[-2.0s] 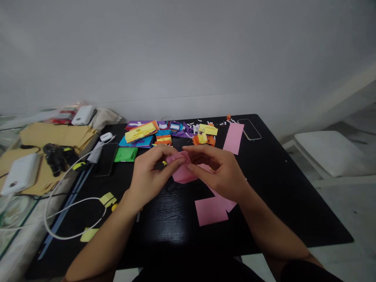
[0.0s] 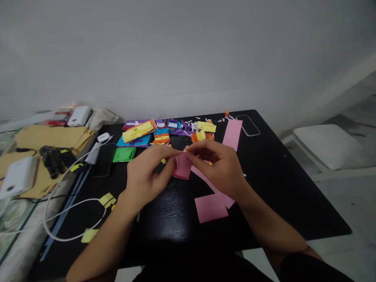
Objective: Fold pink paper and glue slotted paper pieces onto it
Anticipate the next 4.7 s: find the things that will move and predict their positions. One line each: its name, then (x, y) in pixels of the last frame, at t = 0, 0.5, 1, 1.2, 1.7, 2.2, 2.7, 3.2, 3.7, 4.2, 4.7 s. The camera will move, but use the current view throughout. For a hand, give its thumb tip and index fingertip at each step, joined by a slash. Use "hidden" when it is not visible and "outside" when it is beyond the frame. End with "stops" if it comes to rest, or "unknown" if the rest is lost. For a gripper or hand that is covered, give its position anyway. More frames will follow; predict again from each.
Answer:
left hand: (174, 157)/(184, 156) (176, 156)/(178, 154) (174, 153)/(174, 151) (175, 157)/(175, 152) (173, 155)/(171, 149) (172, 155)/(172, 150) (172, 154)/(171, 150) (175, 156)/(173, 152) (177, 156)/(176, 153) (175, 156)/(176, 151) (174, 156)/(174, 149)
right hand: (185, 156)/(184, 151) (183, 159)/(181, 153) (178, 164)/(180, 150) (182, 159)/(179, 148) (180, 160)/(176, 144) (183, 159)/(176, 144) (180, 160)/(176, 144) (180, 160)/(179, 147) (182, 157)/(178, 148) (182, 158)/(182, 148) (182, 158)/(181, 152)

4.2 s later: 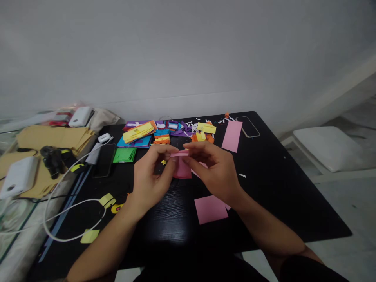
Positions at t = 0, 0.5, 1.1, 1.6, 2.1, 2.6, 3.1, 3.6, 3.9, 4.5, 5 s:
left hand: (176, 157)/(177, 152) (174, 157)/(174, 150) (175, 157)/(173, 152) (172, 154)/(171, 151) (171, 149)/(176, 154) (181, 158)/(179, 159) (179, 159)/(176, 160) (177, 157)/(181, 159) (179, 159)/(180, 161) (175, 157)/(176, 160) (177, 158)/(178, 161)
right hand: (182, 159)/(182, 149) (182, 159)/(181, 153) (181, 160)/(182, 152) (179, 161)/(181, 151) (181, 159)/(184, 155) (185, 158)/(183, 156) (186, 157)/(183, 158) (182, 158)/(183, 156) (182, 159)/(182, 159) (186, 160)/(186, 157) (184, 158)/(182, 158)

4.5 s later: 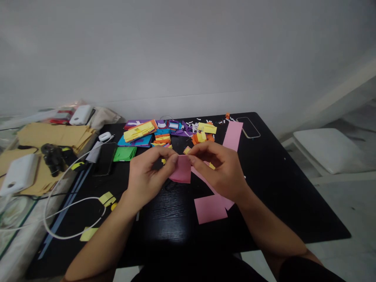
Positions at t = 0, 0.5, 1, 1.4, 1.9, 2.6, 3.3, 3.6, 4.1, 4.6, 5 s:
folded pink paper: (182, 169) (183, 170) (183, 165) (186, 149) (185, 156) (188, 154) (186, 154) (183, 152) (184, 154) (182, 160) (188, 168)
left hand: (176, 156)/(176, 160) (178, 157)/(179, 160) (177, 153)/(181, 153) (178, 156)/(177, 150) (174, 155)/(177, 148) (173, 157)/(178, 153) (172, 151)/(173, 150) (170, 149)/(172, 147) (174, 152)/(175, 151) (177, 157)/(180, 157) (180, 157)/(181, 154)
right hand: (187, 159)/(187, 156) (185, 157)/(183, 157) (185, 154)/(188, 153) (193, 150)/(195, 132) (194, 151)/(189, 147) (192, 149)/(192, 143) (196, 146)/(189, 145) (194, 147)/(188, 145) (192, 148)/(189, 147) (183, 161)/(184, 158) (182, 161)/(182, 153)

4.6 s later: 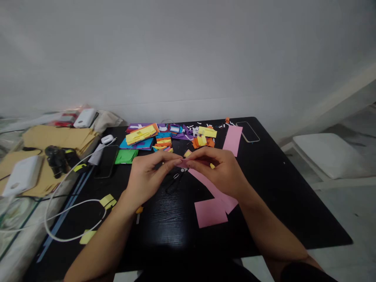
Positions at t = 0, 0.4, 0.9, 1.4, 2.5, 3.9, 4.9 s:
folded pink paper: (183, 163) (189, 171) (186, 176) (187, 172) (189, 159) (187, 173) (184, 166)
right hand: (184, 164)/(185, 161) (183, 163)/(184, 156) (191, 158)/(187, 158) (184, 159)/(188, 153) (197, 146)/(199, 145) (182, 163)/(186, 156) (184, 165)/(191, 159)

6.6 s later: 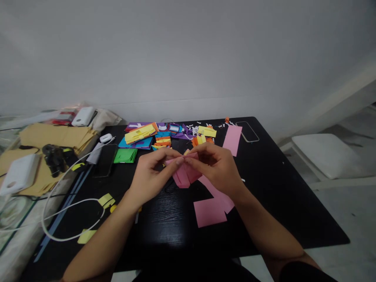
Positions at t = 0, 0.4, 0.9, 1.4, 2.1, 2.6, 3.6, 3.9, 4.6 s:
folded pink paper: (186, 173) (182, 162) (188, 187) (188, 196) (182, 188) (183, 192) (186, 187) stops
yellow hot glue gun: (113, 208) (113, 208) (113, 208) (136, 199) (155, 167) (154, 175) (162, 184) (163, 184) (155, 171)
left hand: (183, 159)/(183, 160) (175, 152)/(175, 156) (186, 179)/(181, 184) (128, 208)/(135, 193) (157, 175)/(160, 169) (157, 180)/(160, 177) (164, 188)/(164, 191) (165, 188)/(164, 191) (160, 178)/(158, 176)
right hand: (182, 160)/(186, 156) (183, 171)/(184, 159) (189, 180)/(186, 167) (190, 191)/(188, 183) (180, 183)/(183, 180) (182, 183)/(182, 180) (187, 178)/(185, 176) stops

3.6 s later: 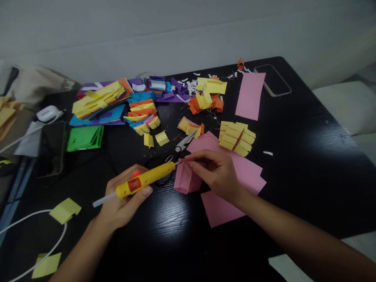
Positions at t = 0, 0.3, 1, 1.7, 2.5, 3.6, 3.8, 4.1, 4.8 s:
folded pink paper: (187, 177) (187, 177) (186, 177) (176, 202) (179, 207) (172, 191) (176, 188) (178, 182) (184, 174)
yellow hot glue gun: (145, 179) (146, 179) (128, 161) (134, 179) (138, 179) (100, 174) (105, 170) (109, 168) (115, 176)
left hand: (151, 183)/(151, 188) (152, 183)/(152, 186) (141, 168)/(140, 165) (173, 191)/(160, 178) (169, 187)/(162, 179) (152, 175)/(133, 168) (149, 172)/(135, 166) (144, 171)/(135, 166) (139, 175)/(133, 172)
right hand: (187, 163)/(184, 160) (187, 164)/(184, 160) (188, 165)/(185, 161) (173, 190)/(171, 186) (169, 197)/(174, 184) (177, 186)/(179, 166) (180, 184)/(175, 168) (181, 176)/(181, 171) (184, 167)/(187, 161)

